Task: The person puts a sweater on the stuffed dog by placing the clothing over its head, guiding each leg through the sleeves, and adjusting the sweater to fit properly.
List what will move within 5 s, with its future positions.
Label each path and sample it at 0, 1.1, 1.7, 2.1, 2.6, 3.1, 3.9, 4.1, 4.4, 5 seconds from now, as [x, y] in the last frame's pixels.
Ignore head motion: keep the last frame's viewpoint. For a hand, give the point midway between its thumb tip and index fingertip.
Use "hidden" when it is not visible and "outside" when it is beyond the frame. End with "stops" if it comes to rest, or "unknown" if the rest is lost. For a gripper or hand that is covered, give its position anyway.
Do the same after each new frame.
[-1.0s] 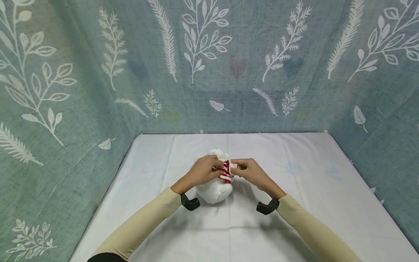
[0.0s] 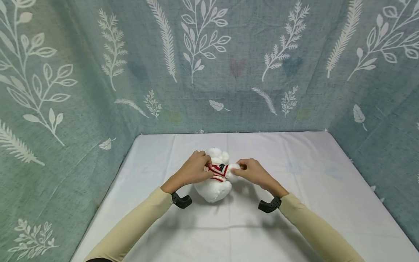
white stuffed dog: [214, 180] [214, 181] [215, 181] [217, 180] [221, 180] stops
red and white striped sweater: [219, 172] [219, 175] [219, 175] [223, 175] [228, 173] [224, 170] [223, 167] [223, 165] [223, 166] [224, 169]
left hand: [206, 172] [211, 171] [206, 170] [213, 168] [214, 169] [210, 174] [212, 169] stops
right hand: [229, 173] [225, 174] [226, 176] [227, 177] [233, 181] [237, 183] [225, 173] [222, 170] [220, 166] [222, 166]

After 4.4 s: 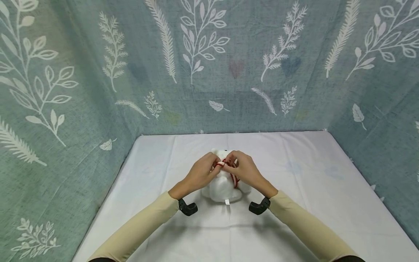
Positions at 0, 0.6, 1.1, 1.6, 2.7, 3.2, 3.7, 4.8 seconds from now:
left hand: [215, 166] [213, 166] [205, 165] [208, 165] [208, 170] [208, 176] [206, 171] [207, 165]
right hand: [220, 166] [221, 165] [222, 173] [224, 173] [216, 173] [216, 175] [221, 176] [225, 175]

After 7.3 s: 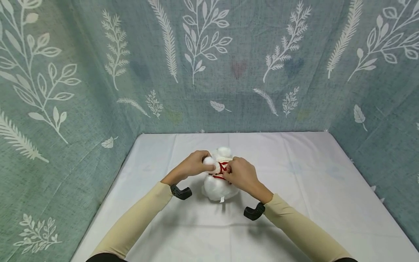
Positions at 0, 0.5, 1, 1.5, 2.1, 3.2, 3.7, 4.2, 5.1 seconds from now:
white stuffed dog: [220, 178] [219, 176] [212, 175] [214, 170] [221, 157] [222, 166] [222, 167] stops
red and white striped sweater: [222, 170] [221, 170] [212, 169] [215, 167] [221, 174] [227, 181] stops
left hand: [209, 167] [205, 165] [203, 167] [205, 165] [209, 163] [214, 170] [208, 169] [207, 151] [226, 155]
right hand: [222, 176] [227, 162] [222, 170] [219, 167] [222, 162] [225, 167] [227, 168] [233, 169] [235, 170]

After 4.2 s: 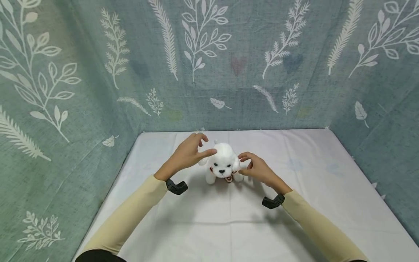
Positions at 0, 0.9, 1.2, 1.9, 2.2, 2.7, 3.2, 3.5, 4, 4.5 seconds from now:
white stuffed dog: [223, 164] [225, 165] [225, 167] [229, 169] [229, 169] [227, 173] stops
red and white striped sweater: [228, 178] [229, 178] [227, 178] [234, 168] [234, 168] [232, 174] stops
left hand: [208, 147] [226, 152] [223, 154] [227, 161] [225, 159] [223, 166] [222, 161] [221, 161] [216, 162] [219, 164]
right hand: [233, 165] [236, 167] [236, 167] [238, 165] [238, 164] [237, 163] [233, 166] [233, 167] [240, 171] [234, 166]

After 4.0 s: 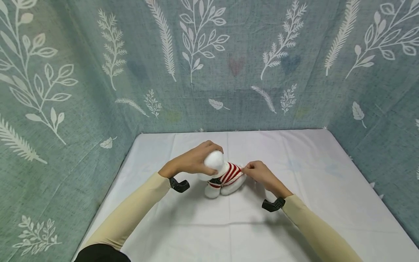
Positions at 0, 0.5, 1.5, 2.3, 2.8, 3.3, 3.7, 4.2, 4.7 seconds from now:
white stuffed dog: [222, 174] [223, 174] hidden [221, 174] [219, 174] [216, 171] [216, 170] [217, 171] [224, 165]
right hand: [238, 172] [232, 167] [236, 172] [233, 181] [240, 188] [231, 189] [218, 186] [218, 185] [229, 172]

